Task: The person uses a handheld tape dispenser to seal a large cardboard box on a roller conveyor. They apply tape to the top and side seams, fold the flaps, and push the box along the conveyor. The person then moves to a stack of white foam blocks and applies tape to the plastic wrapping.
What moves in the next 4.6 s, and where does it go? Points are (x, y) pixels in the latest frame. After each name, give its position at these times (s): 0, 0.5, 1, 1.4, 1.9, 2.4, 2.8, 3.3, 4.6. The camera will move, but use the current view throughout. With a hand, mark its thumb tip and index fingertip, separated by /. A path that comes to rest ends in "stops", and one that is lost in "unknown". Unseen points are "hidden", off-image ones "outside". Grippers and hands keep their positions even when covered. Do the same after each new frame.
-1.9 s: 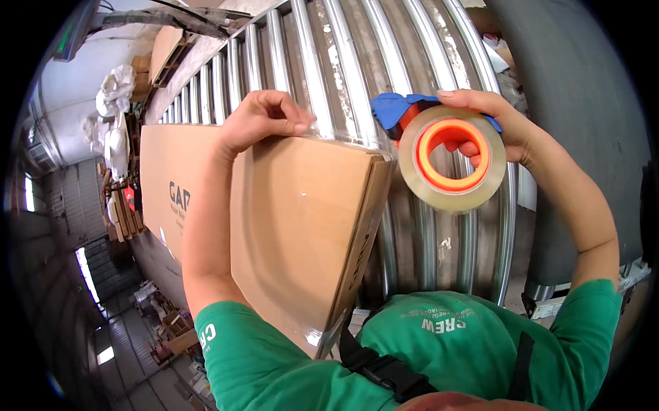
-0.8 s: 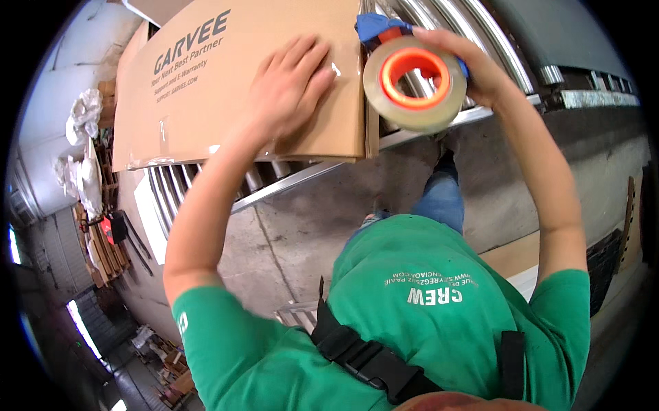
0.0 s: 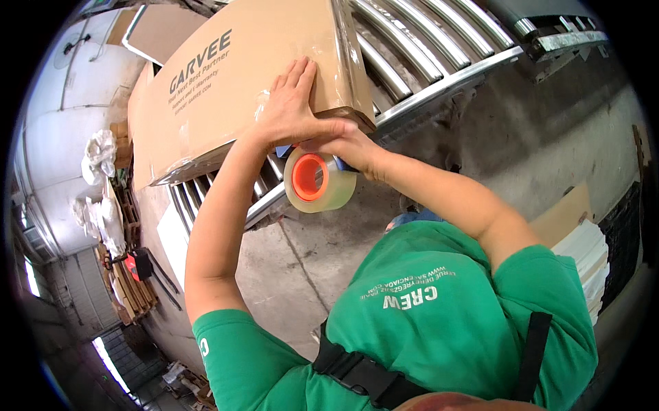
blue and orange tape dispenser with clear tape roll: (317, 178) (419, 98) (408, 170) (402, 188) (455, 173) (484, 162) (487, 173) (462, 175) (323, 204)
large GARVEE cardboard box: (237, 92) (237, 78) (239, 76) (239, 73) (250, 67) (250, 67) (250, 67) (250, 67) (262, 60)
left hand: (344, 120)/(308, 60) (305, 129)/(314, 66) (304, 133)/(310, 71) (305, 129)/(314, 69) (359, 136)/(365, 107) (452, 138)/(474, 129) (460, 99)/(455, 102) (378, 78)/(373, 63) (310, 128)/(310, 86)
right hand: (311, 152)/(305, 146) (429, 85)/(413, 90) (420, 142)/(401, 143) (396, 152)/(387, 152) (481, 153)/(452, 150) (509, 147)/(480, 135) (513, 154)/(486, 144) (480, 183)/(463, 169) (327, 186)/(318, 181)

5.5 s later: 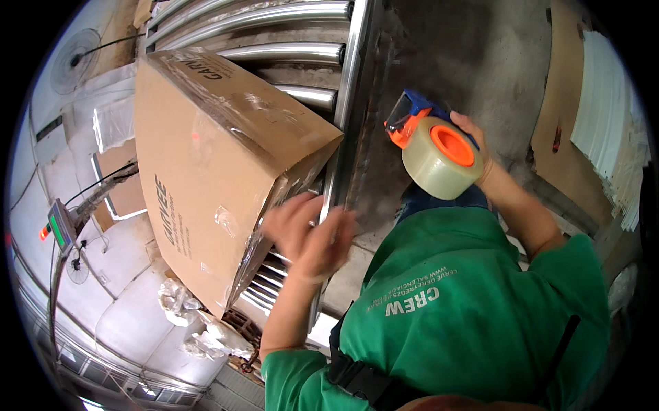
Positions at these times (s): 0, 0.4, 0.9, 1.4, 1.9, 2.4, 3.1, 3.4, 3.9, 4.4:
blue and orange tape dispenser with clear tape roll: (437, 147) (445, 171) (443, 176) (463, 164) (455, 173) (484, 127) (409, 222) (438, 140) (361, 103) (420, 219)
large GARVEE cardboard box: (204, 180) (204, 180) (204, 180) (204, 180) (204, 180) (204, 180) (201, 168) (196, 166) (196, 162) (197, 169)
left hand: (344, 212)/(328, 201) (393, 178)/(384, 157) (393, 166)/(388, 156) (395, 120)/(377, 114) (396, 146)/(384, 142) (373, 102)/(359, 92) (276, 222)/(224, 185) (274, 210)/(221, 173) (274, 209)/(223, 171) (275, 217)/(223, 180)
right hand: (452, 111)/(421, 125) (464, 129)/(427, 146) (463, 141)/(428, 143) (482, 139)/(451, 143) (468, 135)/(432, 147) (507, 119)/(478, 116) (393, 192)/(374, 168) (451, 108)/(426, 111) (343, 81)/(333, 77) (409, 184)/(392, 172)

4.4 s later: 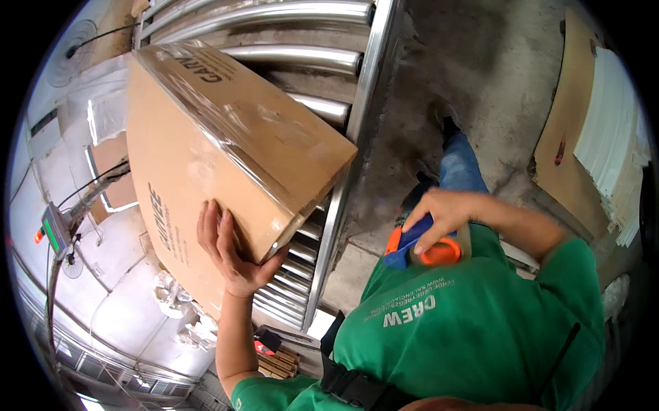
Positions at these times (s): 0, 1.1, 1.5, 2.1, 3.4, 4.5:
blue and orange tape dispenser with clear tape roll: (428, 247) (456, 214) (468, 291) (463, 311) (408, 244) (364, 273)
large GARVEE cardboard box: (196, 180) (205, 191) (205, 191) (205, 191) (205, 210) (195, 191)
left hand: (283, 244)/(228, 211) (364, 262)/(349, 250) (417, 228)/(423, 210) (410, 224)/(413, 225) (305, 147)/(308, 130) (319, 235)/(289, 191)
right hand: (421, 212)/(403, 195) (472, 152)/(439, 173) (513, 231)/(461, 189) (499, 265)/(480, 204) (403, 219)/(392, 186) (349, 272)/(337, 245)

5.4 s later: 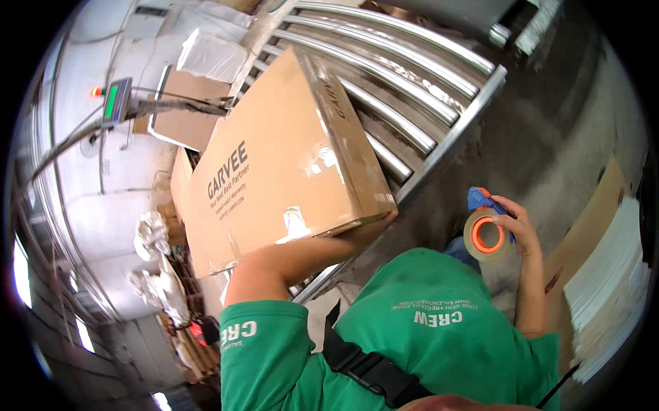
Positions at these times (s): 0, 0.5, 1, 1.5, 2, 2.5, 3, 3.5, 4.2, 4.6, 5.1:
blue and orange tape dispenser with clear tape roll: (486, 227) (503, 143) (494, 252) (297, 178) (315, 106) stops
large GARVEE cardboard box: (266, 175) (229, 195) (262, 173) (259, 192) (242, 195) (244, 205) (236, 204) (259, 188) (278, 161) (278, 209) (279, 285)
left hand: (371, 220)/(384, 205) (386, 175)/(373, 171) (291, 59)/(289, 57) (214, 243)/(207, 247) (213, 270)/(217, 261) (242, 287)/(246, 281) (257, 275)/(269, 278) (233, 185)/(235, 178) (226, 150)/(230, 149) (232, 204)/(238, 203) (301, 282)/(285, 272)
right hand: (496, 219)/(492, 199) (533, 156)/(514, 140) (508, 254)/(483, 231) (252, 193)/(257, 179) (283, 212)/(282, 198) (331, 127)/(334, 121) (384, 48)/(381, 31) (314, 81)/(333, 63) (282, 261)/(266, 235) (329, 299)/(301, 273) (373, 307)/(337, 293)

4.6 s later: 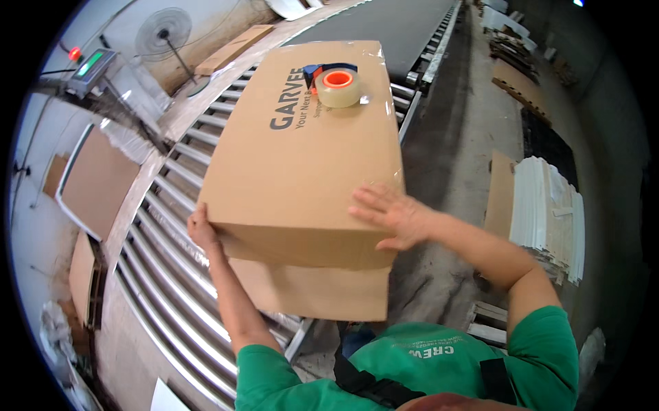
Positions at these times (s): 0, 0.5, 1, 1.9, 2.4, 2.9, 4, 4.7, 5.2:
blue and orange tape dispenser with clear tape roll: (336, 85) (336, 85) (336, 85) (336, 85) (336, 85) (355, 68) (481, 266) (467, 256) (462, 156)
large GARVEE cardboard box: (309, 154) (332, 183) (340, 183) (332, 163) (337, 144) (358, 109) (351, 108) (352, 111) (341, 125)
left hand: (199, 205)/(203, 210) (325, 265)/(330, 218) (339, 249)/(339, 214) (361, 233)/(362, 204) (383, 224)/(381, 177) (392, 208)/(390, 165) (406, 200)/(401, 166) (411, 191)/(406, 150) (410, 186)/(403, 147)
right hand: (382, 246)/(353, 209) (425, 232)/(402, 208) (406, 278)/(396, 265) (423, 239)/(415, 249) (422, 221)/(417, 215) (375, 64)/(370, 42) (492, 272)/(480, 256) (486, 256)/(475, 246) (443, 136)/(460, 131)

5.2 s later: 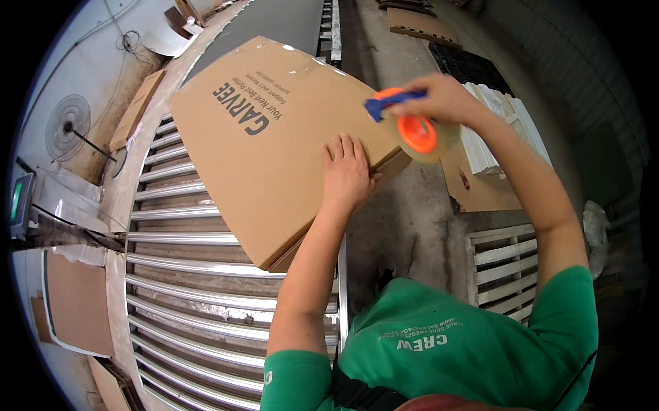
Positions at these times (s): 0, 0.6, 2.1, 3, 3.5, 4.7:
blue and orange tape dispenser with clear tape roll: (417, 125) (450, 180) (419, 128) (435, 125) (439, 129) (428, 132)
large GARVEE cardboard box: (283, 144) (291, 146) (318, 116) (295, 118) (294, 127) (294, 127)
left hand: (376, 173)/(353, 138) (377, 173)/(354, 141) (362, 151)/(371, 137) (371, 151)/(385, 154) (397, 77)/(414, 102) (393, 104)/(389, 97)
right hand: (397, 117)/(407, 103) (426, 173)/(426, 161) (468, 103)/(449, 105) (461, 95)/(437, 89) (462, 99)/(440, 89) (443, 104)/(426, 93)

